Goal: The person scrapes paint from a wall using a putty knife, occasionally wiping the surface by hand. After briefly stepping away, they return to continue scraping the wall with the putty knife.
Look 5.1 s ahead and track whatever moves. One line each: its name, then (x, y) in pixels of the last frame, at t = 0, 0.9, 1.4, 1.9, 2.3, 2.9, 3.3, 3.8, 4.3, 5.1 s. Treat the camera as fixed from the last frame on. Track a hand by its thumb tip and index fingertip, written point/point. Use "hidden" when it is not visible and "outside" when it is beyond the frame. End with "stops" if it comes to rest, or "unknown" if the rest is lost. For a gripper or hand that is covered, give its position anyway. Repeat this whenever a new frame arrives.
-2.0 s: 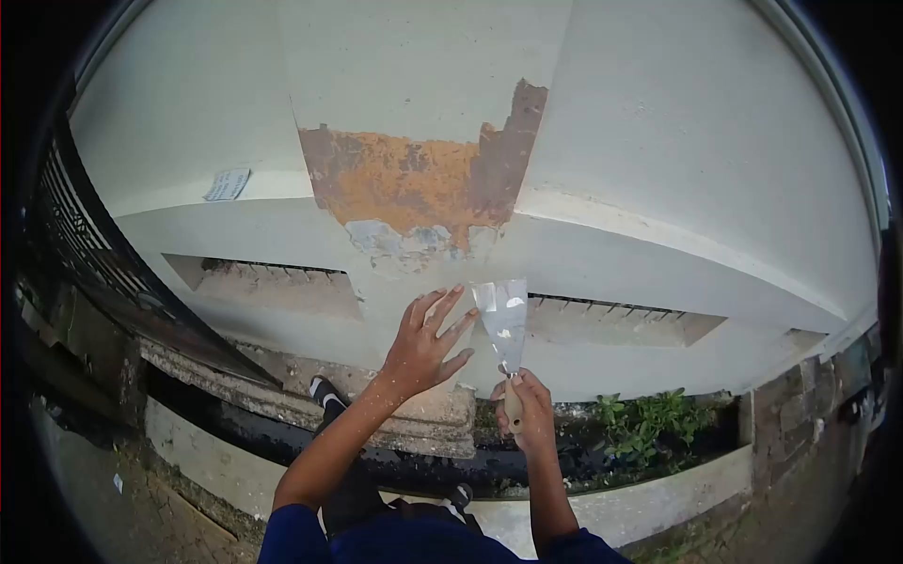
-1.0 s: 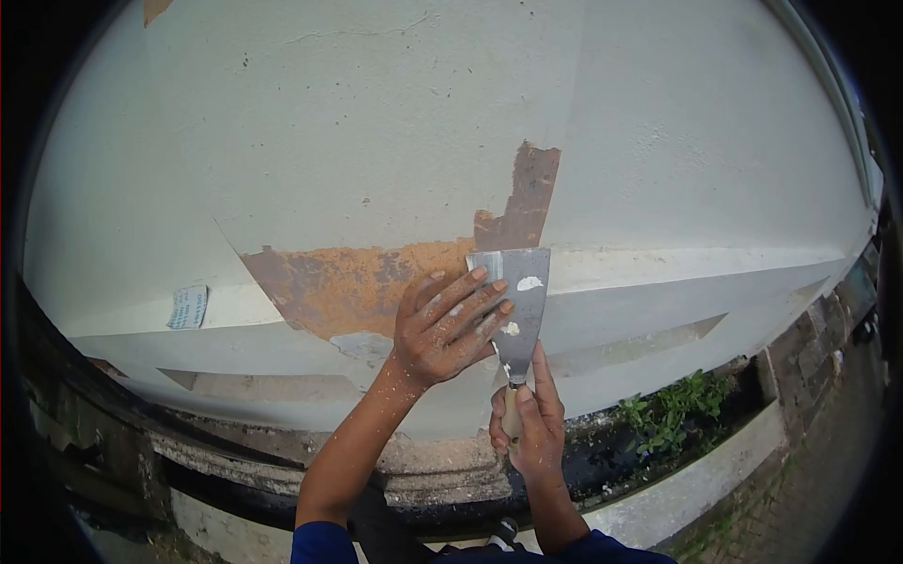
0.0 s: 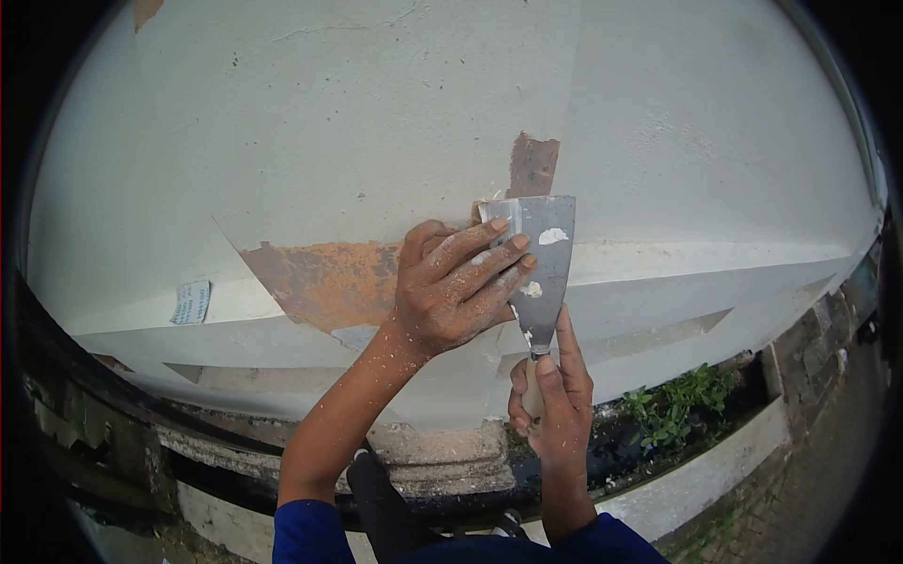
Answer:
metal putty knife with wooden handle: (536, 296) (543, 297) (546, 274) (544, 288) (551, 279) (532, 312) (527, 298) (530, 313) (537, 298) (553, 284)
left hand: (527, 316)/(525, 275) (529, 310)/(535, 271) (535, 291)/(536, 249) (535, 301)/(534, 258) (529, 283)/(538, 248) (509, 307)/(525, 292) (511, 300)/(517, 282) (515, 307)/(525, 283) (517, 297)/(527, 270) (527, 274)/(543, 254)
right hand: (546, 355)/(551, 309) (548, 359)/(554, 309) (553, 341)/(564, 288) (546, 352)/(562, 300) (554, 352)/(568, 296) (534, 381)/(548, 327) (527, 364)/(544, 312) (529, 376)/(548, 322) (541, 365)/(556, 312) (557, 357)/(572, 301)

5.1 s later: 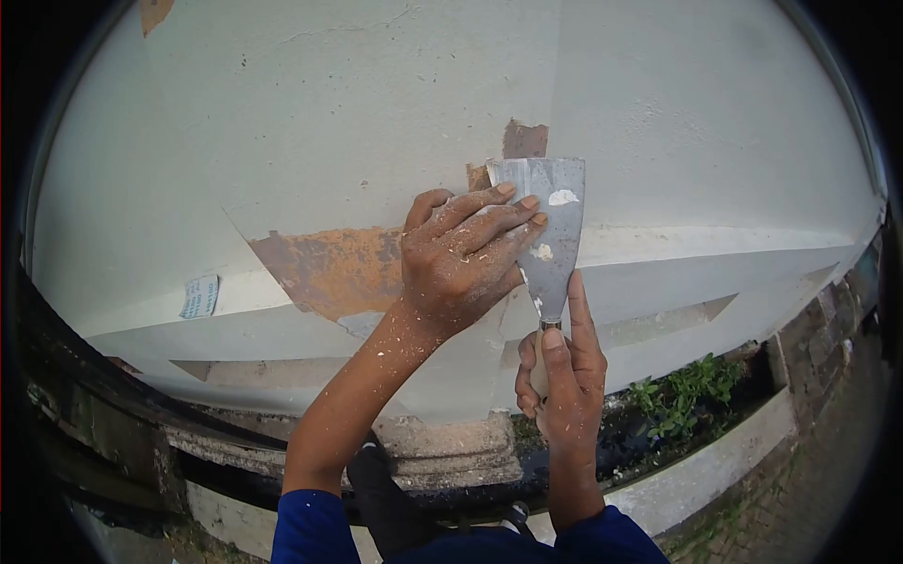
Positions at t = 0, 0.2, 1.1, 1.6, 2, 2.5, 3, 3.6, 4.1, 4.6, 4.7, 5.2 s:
metal putty knife with wooden handle: (547, 262) (549, 265) (553, 255) (551, 254) (556, 251) (558, 237) (557, 229) (544, 252) (541, 267) (544, 258) stops
left hand: (522, 253)/(537, 233) (528, 263)/(537, 241) (533, 250)/(540, 225) (525, 243)/(539, 227) (526, 237)/(544, 216) (532, 223)/(545, 200) (523, 220)/(544, 201) (505, 232)/(528, 221) (504, 253)/(529, 236) (506, 241)/(530, 221) (506, 240)/(529, 222) (519, 240)/(536, 219)
right hand: (553, 332)/(567, 280) (551, 331)/(569, 281) (559, 321)/(573, 272) (557, 324)/(573, 274) (558, 325)/(575, 270) (564, 309)/(578, 256) (561, 301)/(577, 250) (547, 324)/(565, 272) (539, 327)/(561, 275) (545, 334)/(567, 277) (543, 319)/(566, 264) (551, 326)/(571, 271)

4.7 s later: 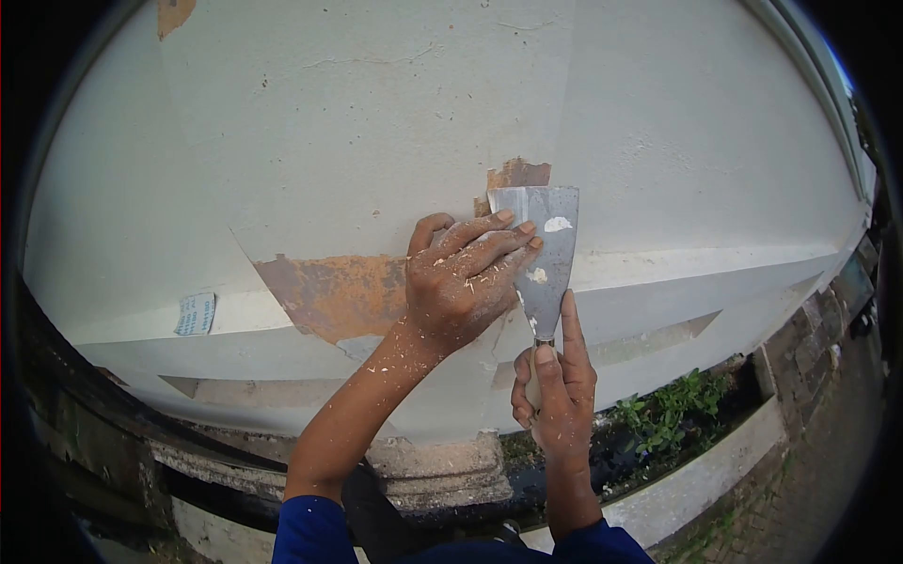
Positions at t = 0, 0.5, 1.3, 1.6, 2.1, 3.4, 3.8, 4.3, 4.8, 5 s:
left hand: (507, 269)/(531, 253) (521, 269)/(538, 251) (508, 276)/(526, 261) (508, 271)/(525, 256) (496, 250)/(518, 242) (504, 264)/(523, 246) (502, 256)/(526, 240) (500, 255)/(523, 246) (512, 260)/(532, 249) (513, 251)/(532, 240)

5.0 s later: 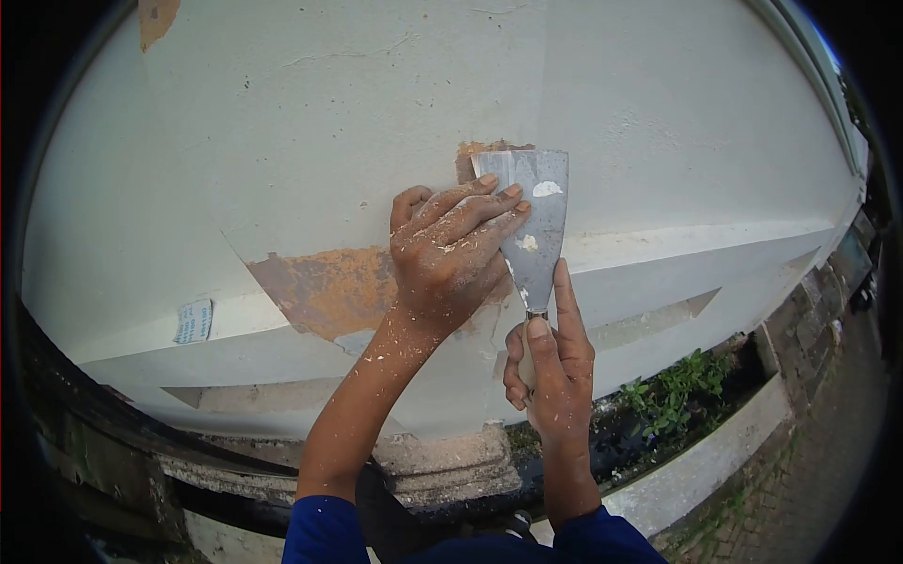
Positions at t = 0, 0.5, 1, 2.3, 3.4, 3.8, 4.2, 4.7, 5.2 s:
metal putty knife with wooden handle: (532, 254) (530, 271) (525, 265) (511, 309) (530, 249) (536, 282) (541, 251) (539, 258) (543, 263)
left hand: (502, 234)/(520, 221) (504, 245)/(517, 228) (494, 243)/(513, 230) (495, 295)/(502, 280) (506, 239)/(519, 225) (513, 260)/(525, 251) (524, 232)/(530, 217) (508, 233)/(526, 228) (520, 245)/(533, 232)
right hand: (536, 326)/(553, 275) (539, 334)/(553, 283) (530, 334)/(546, 279) (513, 366)/(530, 320) (535, 325)/(547, 274) unknown

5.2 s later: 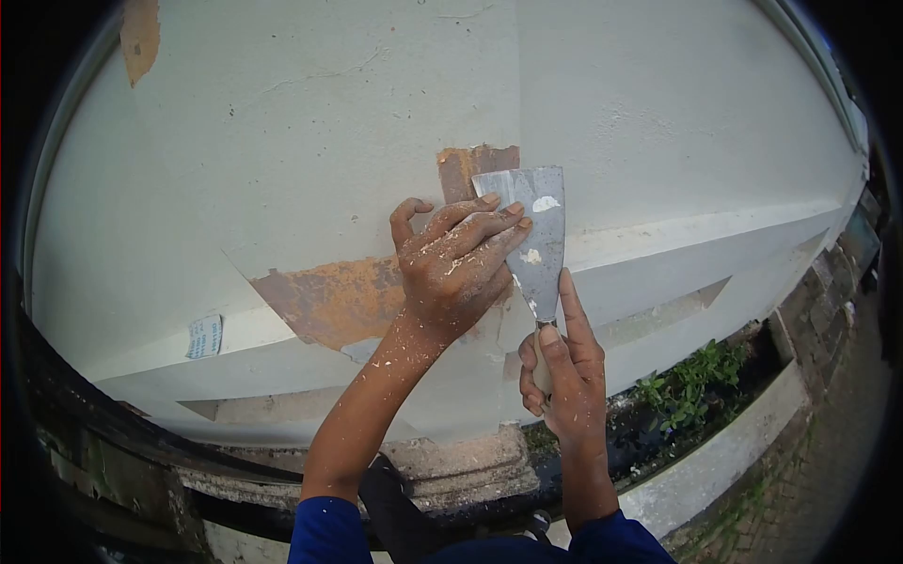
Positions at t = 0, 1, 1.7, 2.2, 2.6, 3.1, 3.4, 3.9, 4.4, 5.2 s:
metal putty knife with wooden handle: (536, 265) (511, 238) (532, 195) (628, 503) (633, 539) (615, 561) (544, 529) (416, 561) (420, 557) (426, 551)
left hand: (512, 248)/(523, 234) (476, 216)/(494, 201) (435, 256)/(425, 193) (541, 426)/(571, 406) (531, 320)/(499, 272) (470, 554)/(453, 538) (485, 551)/(478, 540) outside outside outside

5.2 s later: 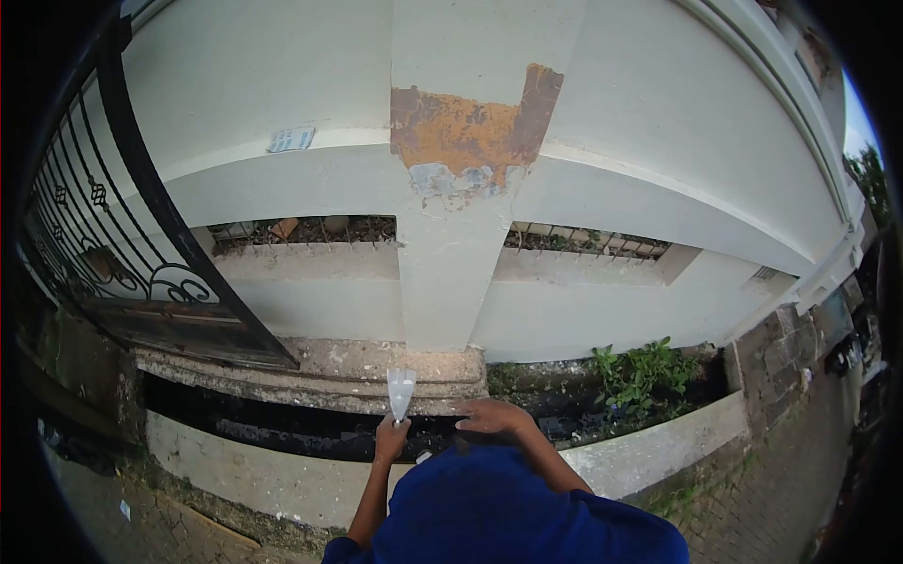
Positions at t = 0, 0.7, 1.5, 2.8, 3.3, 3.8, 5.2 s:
metal putty knife with wooden handle: (399, 403) (447, 344) (521, 210) (532, 157) stops
left hand: (407, 421)/(401, 422) (463, 380)/(436, 344) (499, 224)/(502, 188) (525, 159)/(526, 143) (527, 159)/(525, 142) (525, 163)/(524, 142) (531, 156)/(527, 139)
right hand: (458, 426)/(452, 401) (449, 374)/(445, 362) (522, 231)/(516, 219) (533, 185)/(537, 171) stops

